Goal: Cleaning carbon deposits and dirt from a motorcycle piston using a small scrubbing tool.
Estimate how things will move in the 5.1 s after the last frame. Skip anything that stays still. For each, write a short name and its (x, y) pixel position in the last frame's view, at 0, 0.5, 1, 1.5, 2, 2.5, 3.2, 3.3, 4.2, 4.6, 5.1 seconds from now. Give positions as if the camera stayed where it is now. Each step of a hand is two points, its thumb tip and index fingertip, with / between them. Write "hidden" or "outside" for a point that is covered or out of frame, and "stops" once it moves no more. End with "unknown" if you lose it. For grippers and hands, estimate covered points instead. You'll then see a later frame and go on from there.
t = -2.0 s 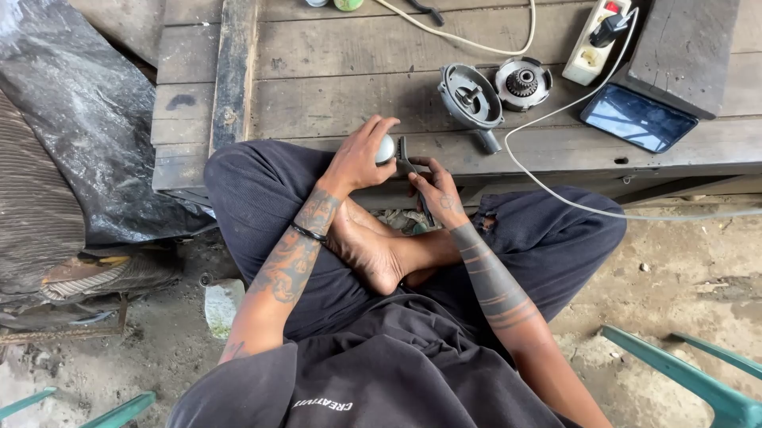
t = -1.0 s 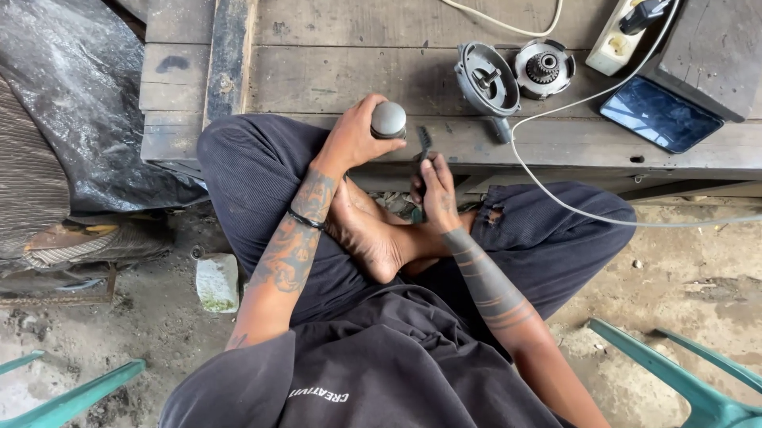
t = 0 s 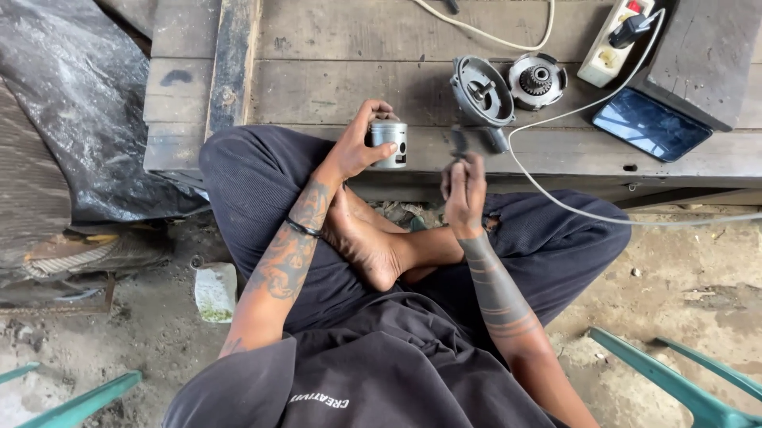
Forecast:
silver metal piston: (388, 143) (391, 134) (394, 129) (395, 128) (397, 128) (400, 128) (396, 133) stops
small black wire brush: (461, 159) (437, 169) (432, 165) (429, 163) (427, 162) (429, 162) (430, 154) (430, 154) (433, 154) (429, 156) (428, 157)
left hand: (399, 147)/(391, 113) (401, 155)/(392, 112) (402, 151)/(390, 100) (400, 151)/(393, 98) (400, 147)/(410, 110) (405, 146)/(410, 118) (406, 154)/(405, 111) stops
right hand: (466, 164)/(452, 155) (444, 167)/(433, 164) (432, 167)/(431, 153) (430, 166)/(429, 151) (428, 165)/(426, 151) (428, 166)/(427, 152) (433, 161)/(428, 138) (436, 158)/(429, 137) (439, 156)/(430, 142) (436, 158)/(426, 145) (434, 159)/(424, 147)

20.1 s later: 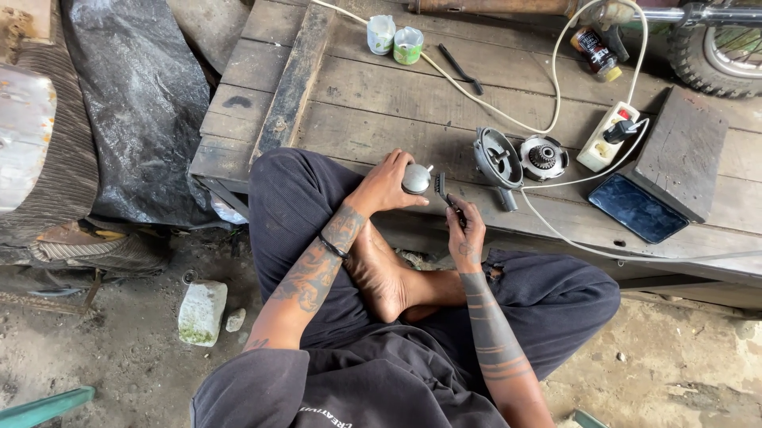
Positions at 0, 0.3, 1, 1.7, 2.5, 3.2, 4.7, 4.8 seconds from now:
small black wire brush: (451, 204) (450, 205) (449, 205) (443, 206) (443, 206) (437, 211) (427, 219) (427, 220)
left hand: (423, 203)/(410, 167) (421, 200)/(416, 167) (421, 199)/(423, 158) (420, 201)/(420, 164) stops
right hand: (452, 208)/(452, 195) (452, 208)/(451, 195) (451, 209)/(449, 196) (443, 210)/(444, 198) (444, 211)/(445, 197) (437, 215)/(439, 203) (424, 219)/(432, 205) (423, 218)/(429, 204)

